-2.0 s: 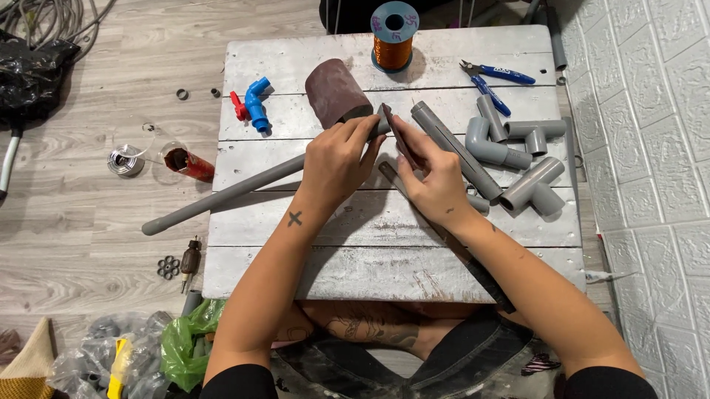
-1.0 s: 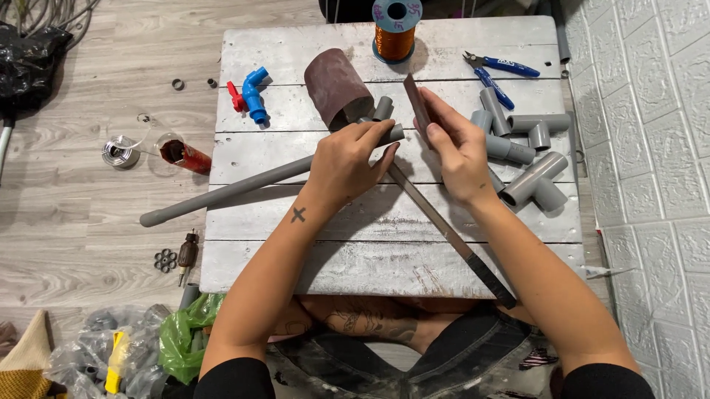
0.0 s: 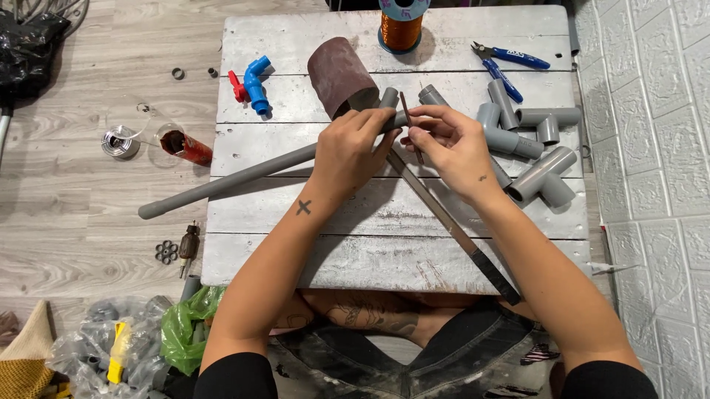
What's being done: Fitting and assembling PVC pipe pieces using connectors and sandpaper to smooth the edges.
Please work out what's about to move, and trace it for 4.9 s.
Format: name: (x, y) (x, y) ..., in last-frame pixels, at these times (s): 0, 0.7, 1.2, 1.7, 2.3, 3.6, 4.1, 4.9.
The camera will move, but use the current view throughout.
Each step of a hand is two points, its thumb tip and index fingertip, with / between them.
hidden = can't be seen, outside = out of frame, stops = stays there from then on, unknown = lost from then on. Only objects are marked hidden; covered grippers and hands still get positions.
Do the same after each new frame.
folded brown sandpaper piece: (409, 123) (409, 124) (405, 124) (416, 113) (413, 118) (419, 133) stops
left hand: (393, 128)/(393, 111) (393, 126)/(395, 110) (389, 123)/(389, 108) (399, 134)/(398, 115) (395, 131)/(396, 113) (403, 138)/(405, 119) stops
right hand: (415, 129)/(411, 109) (412, 131)/(409, 110) (409, 134)/(404, 116) (422, 120)/(417, 99) (411, 138)/(418, 92) (416, 136)/(413, 105) (419, 138)/(416, 105) (418, 141)/(414, 112)

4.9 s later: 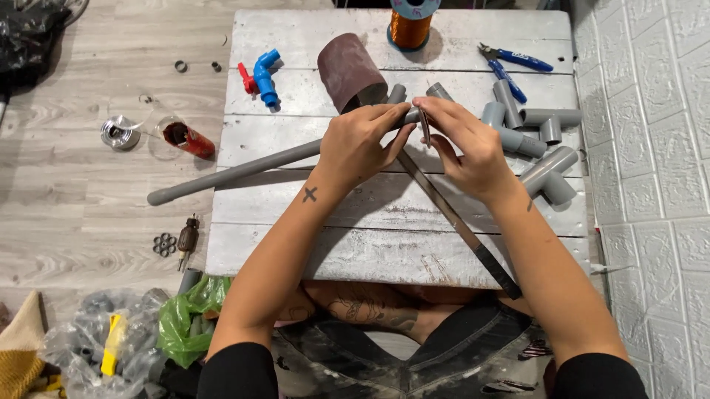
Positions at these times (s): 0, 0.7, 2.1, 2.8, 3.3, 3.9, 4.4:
long gray PVC pipe: (284, 157) (283, 157) (325, 174) (301, 125) (291, 138) (276, 147) (269, 148)
folded brown sandpaper piece: (425, 125) (426, 121) (454, 113) (454, 98) (433, 111) stops
left hand: (405, 121)/(411, 104) (407, 123)/(411, 104) (424, 231)/(444, 208) (415, 107)/(420, 85) (410, 101)/(411, 81) (409, 109)/(407, 89) (403, 108)/(402, 89)
right hand: (425, 131)/(421, 101) (422, 125)/(422, 95) (444, 115)/(458, 76) (451, 107)/(450, 113) (428, 124)/(432, 75) (429, 122)/(424, 76) (429, 129)/(420, 85)

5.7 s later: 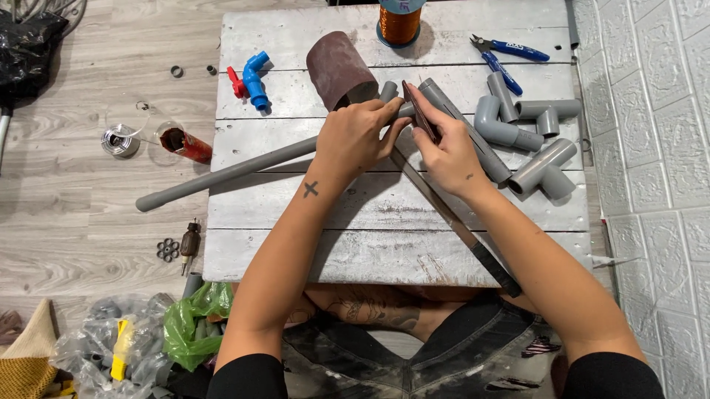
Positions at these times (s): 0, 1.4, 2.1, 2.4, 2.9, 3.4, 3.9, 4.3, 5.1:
left hand: (400, 119)/(401, 102) (399, 122)/(396, 102) (399, 124)/(399, 102) (394, 127)/(398, 101) (393, 117)/(395, 99) (394, 115)/(388, 92) (396, 111)/(387, 93) (396, 112)/(388, 96) (400, 126)/(391, 108)
right hand: (420, 134)/(408, 90) (413, 137)/(405, 89) (414, 143)/(406, 88) (413, 141)/(404, 85) (429, 143)/(410, 87) (435, 131)/(430, 68) (417, 121)/(406, 87) (413, 124)/(408, 89) (413, 123)/(409, 94)

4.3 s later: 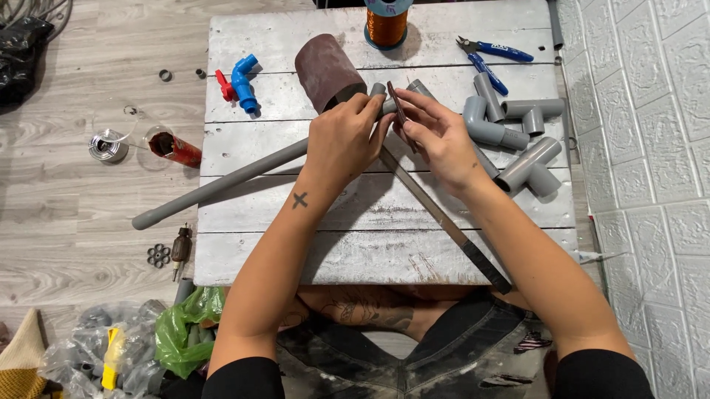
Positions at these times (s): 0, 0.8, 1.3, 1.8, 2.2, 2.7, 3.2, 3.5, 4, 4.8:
long gray PVC pipe: (265, 165) (267, 170) (265, 169) (269, 170) (266, 168) (291, 176) (271, 166) (275, 169) (267, 165) (265, 167)
folded brown sandpaper piece: (401, 115) (402, 120) (400, 123) (402, 119) (400, 119) (411, 107) (407, 116) (405, 115) (407, 110) (416, 103)
left hand: (389, 114)/(380, 98) (393, 128)/(384, 110) (388, 128)/(382, 112) (393, 131)/(387, 117) (391, 126)/(383, 112) (422, 156)/(413, 141) (392, 121)/(386, 106) (394, 124)/(390, 114) (383, 113)/(378, 95) (385, 117)/(374, 99)
right hand: (405, 126)/(400, 92) (406, 125)/(401, 96) (404, 129)/(397, 99) (407, 125)/(399, 97) (407, 127)/(396, 100) (424, 112)/(411, 85) (412, 127)/(403, 91) (411, 128)/(402, 93) (413, 124)/(404, 90) (423, 109)/(413, 80)

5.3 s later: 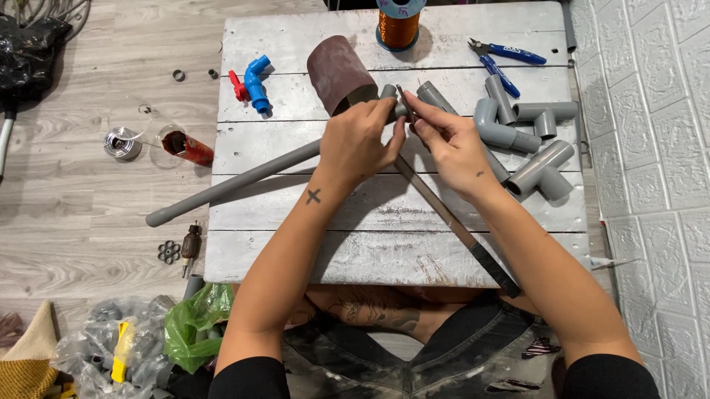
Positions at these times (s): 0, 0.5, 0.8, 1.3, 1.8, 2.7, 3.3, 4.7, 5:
long gray PVC pipe: (275, 166) (279, 164) (279, 168) (275, 169) (296, 177) (268, 160) (266, 157) (266, 153) (270, 159)
folded brown sandpaper piece: (409, 114) (424, 101) (412, 108) (415, 104) (422, 100) (443, 96) (407, 120) stops
left hand: (401, 118)/(393, 102) (401, 119)/(396, 104) (403, 124)/(397, 113) (394, 119)/(387, 101) (425, 145)/(417, 137) (379, 113)/(373, 98) (386, 112)/(382, 93) (383, 112)/(380, 96) (394, 119)/(388, 103)
right hand: (419, 122)/(407, 94) (431, 113)/(419, 82) (422, 123)/(406, 91) (425, 113)/(413, 85) (431, 107)/(419, 79) (437, 115)/(474, 64) (404, 145)/(412, 93) (411, 134)/(399, 92) (411, 131)/(399, 92)

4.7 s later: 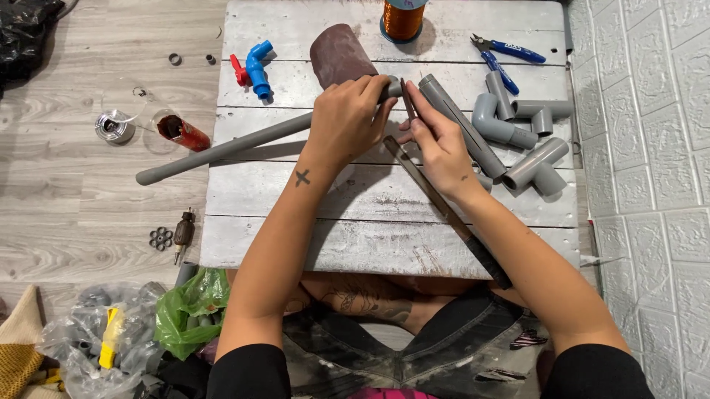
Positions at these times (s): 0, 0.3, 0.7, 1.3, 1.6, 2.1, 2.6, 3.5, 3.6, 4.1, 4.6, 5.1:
long gray PVC pipe: (270, 134) (274, 140) (278, 144) (280, 148) (279, 149) (278, 150) (277, 153) (283, 155) (283, 154) stops
folded brown sandpaper piece: (408, 105) (413, 103) (415, 97) (415, 94) (414, 96) (414, 98) (413, 95) (421, 95) (427, 90) (447, 75) (417, 95) (439, 86)
left hand: (389, 97)/(386, 81) (399, 104)/(394, 89) (404, 112)/(394, 104) (404, 106)/(397, 96) (402, 106)/(398, 89) (401, 103)/(394, 88) (401, 107)/(395, 90) (401, 101)/(391, 80) stops
right hand: (416, 119)/(406, 76) (416, 116)/(406, 76) (418, 115)/(409, 77) (418, 113)/(410, 76) (418, 113)/(409, 77) (423, 114)/(407, 81) (424, 112)/(409, 78) (427, 110)/(411, 73) (432, 107)/(424, 66) (451, 95)/(454, 50) (422, 120)/(411, 75) (428, 106)/(442, 55)

